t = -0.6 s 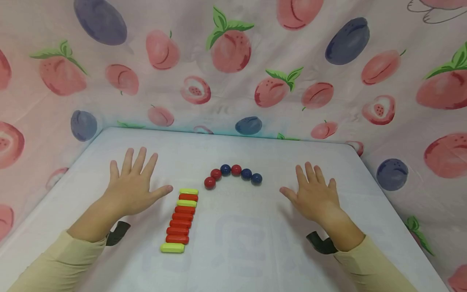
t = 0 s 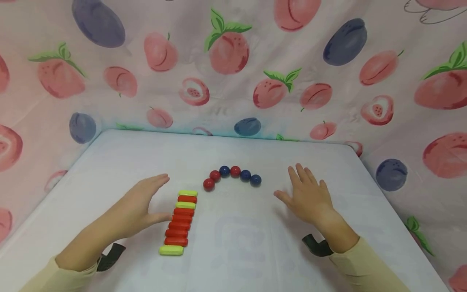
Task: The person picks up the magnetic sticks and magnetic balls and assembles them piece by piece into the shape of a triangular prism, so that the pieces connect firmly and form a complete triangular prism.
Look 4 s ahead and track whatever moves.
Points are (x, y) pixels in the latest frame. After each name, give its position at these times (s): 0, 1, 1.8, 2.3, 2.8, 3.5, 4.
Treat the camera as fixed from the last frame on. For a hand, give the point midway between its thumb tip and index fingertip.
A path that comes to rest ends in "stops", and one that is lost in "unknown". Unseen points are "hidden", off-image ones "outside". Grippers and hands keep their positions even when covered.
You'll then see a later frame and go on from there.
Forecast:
short yellow-green magnetic stick: (171, 251) (171, 251) (175, 241) (177, 247) (186, 242) (212, 211) (222, 205)
blue magnetic ball: (255, 181) (255, 181) (257, 185) (255, 190) (253, 193) (246, 200) (240, 203)
left hand: (172, 198) (181, 234) (177, 240) (179, 250) (190, 244) (216, 212) (225, 206)
right hand: (284, 180) (256, 183) (254, 183) (255, 188) (252, 193) (245, 201) (239, 204)

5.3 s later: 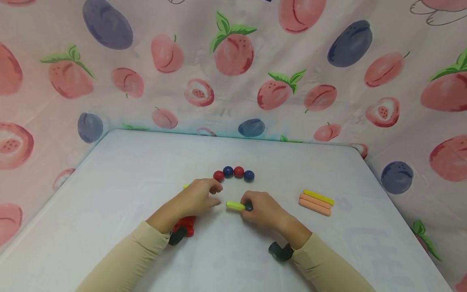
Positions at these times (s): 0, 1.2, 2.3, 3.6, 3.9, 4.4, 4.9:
short yellow-green magnetic stick: (235, 206) (242, 202) (242, 203) (244, 206) (246, 206) (249, 205) (252, 206)
red magnetic ball: hidden (213, 191) (217, 198) (231, 202) (232, 203) (236, 202) (240, 200)
left hand: (223, 196) (216, 189) (220, 199) (232, 202) (226, 199) (210, 199) (191, 205)

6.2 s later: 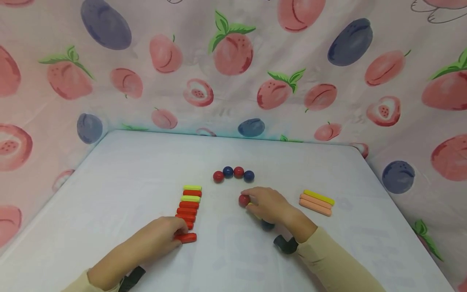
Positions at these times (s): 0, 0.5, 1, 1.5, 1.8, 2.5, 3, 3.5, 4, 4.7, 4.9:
short yellow-green magnetic stick: (254, 211) (258, 216) (258, 216) (258, 216) (259, 217) (258, 219) (258, 220) (261, 222) stops
blue magnetic ball: (268, 225) (269, 226) (269, 226) (269, 226) (268, 227) (267, 231) (266, 233) stops
red magnetic ball: (244, 200) (245, 201) (246, 201) (246, 201) (246, 201) (249, 202) (251, 201) (257, 201) stops
short red magnetic stick: (186, 238) (198, 232) (225, 206) (231, 203) (234, 202) (235, 200) (236, 201) (242, 200) stops
left hand: (185, 240) (200, 234) (226, 208) (233, 204) (235, 203) (233, 199) (228, 193) (215, 181) (219, 176) (220, 180) (220, 181)

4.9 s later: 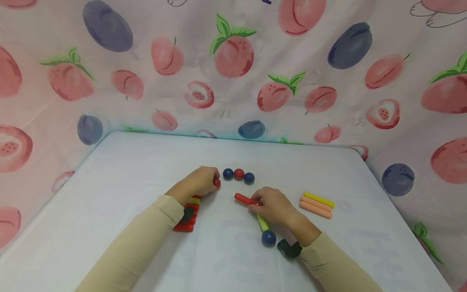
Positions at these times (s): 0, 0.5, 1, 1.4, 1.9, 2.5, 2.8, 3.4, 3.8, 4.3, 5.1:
blue magnetic ball: (269, 238) (268, 238) (270, 237) (269, 238) (262, 239) (253, 240) stops
short red magnetic stick: (244, 199) (243, 199) (243, 199) (244, 200) (244, 201) (246, 204) (246, 203) (252, 203) stops
red magnetic ball: (217, 183) (223, 190) (229, 194) (230, 196) (230, 197) (232, 199) (234, 199) (239, 198) (241, 198) stops
short red magnetic stick: (183, 229) (183, 229) (183, 229) (183, 229) (183, 229) (183, 229) (183, 229) (183, 229) (183, 229) (183, 229) (191, 238)
left hand: (220, 183) (227, 189) (232, 195) (232, 195) (233, 197) (235, 200) (236, 200) (216, 197) (194, 213) (184, 228) (193, 240)

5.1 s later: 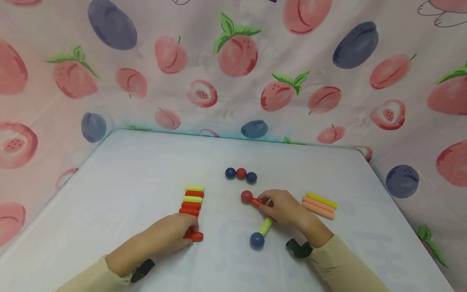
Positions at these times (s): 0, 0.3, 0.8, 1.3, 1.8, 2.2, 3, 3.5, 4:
short yellow-green magnetic stick: (266, 226) (266, 227) (266, 226) (266, 227) (263, 229) (261, 232) (261, 233) (261, 238) (259, 241)
blue magnetic ball: (257, 241) (257, 241) (257, 241) (257, 241) (253, 242) (248, 242) (245, 241) (244, 243) (242, 243)
red magnetic ball: hidden hidden hidden hidden hidden hidden (275, 227) (276, 235) (276, 238)
short red magnetic stick: (258, 204) (258, 204) (258, 204) (258, 204) (257, 205) (258, 207) (264, 214) (269, 220) (269, 223)
red magnetic ball: (247, 197) (247, 197) (247, 197) (247, 197) (248, 197) (251, 198) (257, 198) (262, 202) (264, 203)
short red magnetic stick: (193, 237) (205, 227) (225, 202) (235, 197) (236, 197) (239, 197) (243, 196) (248, 197) (250, 199)
left hand: (195, 239) (207, 228) (227, 204) (235, 198) (236, 198) (238, 198) (236, 190) (232, 175) (234, 174)

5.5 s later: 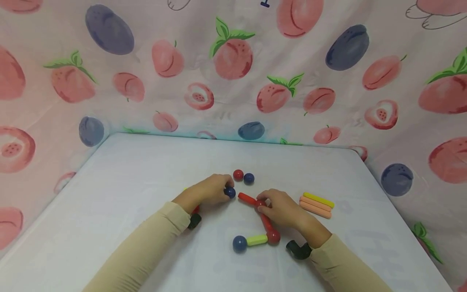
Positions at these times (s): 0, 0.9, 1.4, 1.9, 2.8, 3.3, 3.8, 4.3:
short yellow-green magnetic stick: (257, 240) (257, 240) (252, 243) (247, 243) (237, 240) stops
blue magnetic ball: (240, 243) (240, 243) (233, 242) (229, 240) (224, 229) stops
red magnetic ball: (273, 237) (273, 237) (269, 243) (265, 247) (252, 253) stops
short red magnetic stick: (266, 222) (267, 222) (266, 227) (264, 230) (261, 238) stops
red magnetic ball: (261, 204) (261, 205) (262, 208) (264, 210) (267, 225) stops
short red magnetic stick: (247, 200) (247, 201) (249, 205) (251, 205) (257, 208) stops
blue magnetic ball: (230, 192) (233, 196) (234, 199) (236, 199) (251, 197) stops
left hand: (233, 193) (235, 198) (236, 200) (231, 196) (192, 212) (186, 220) stops

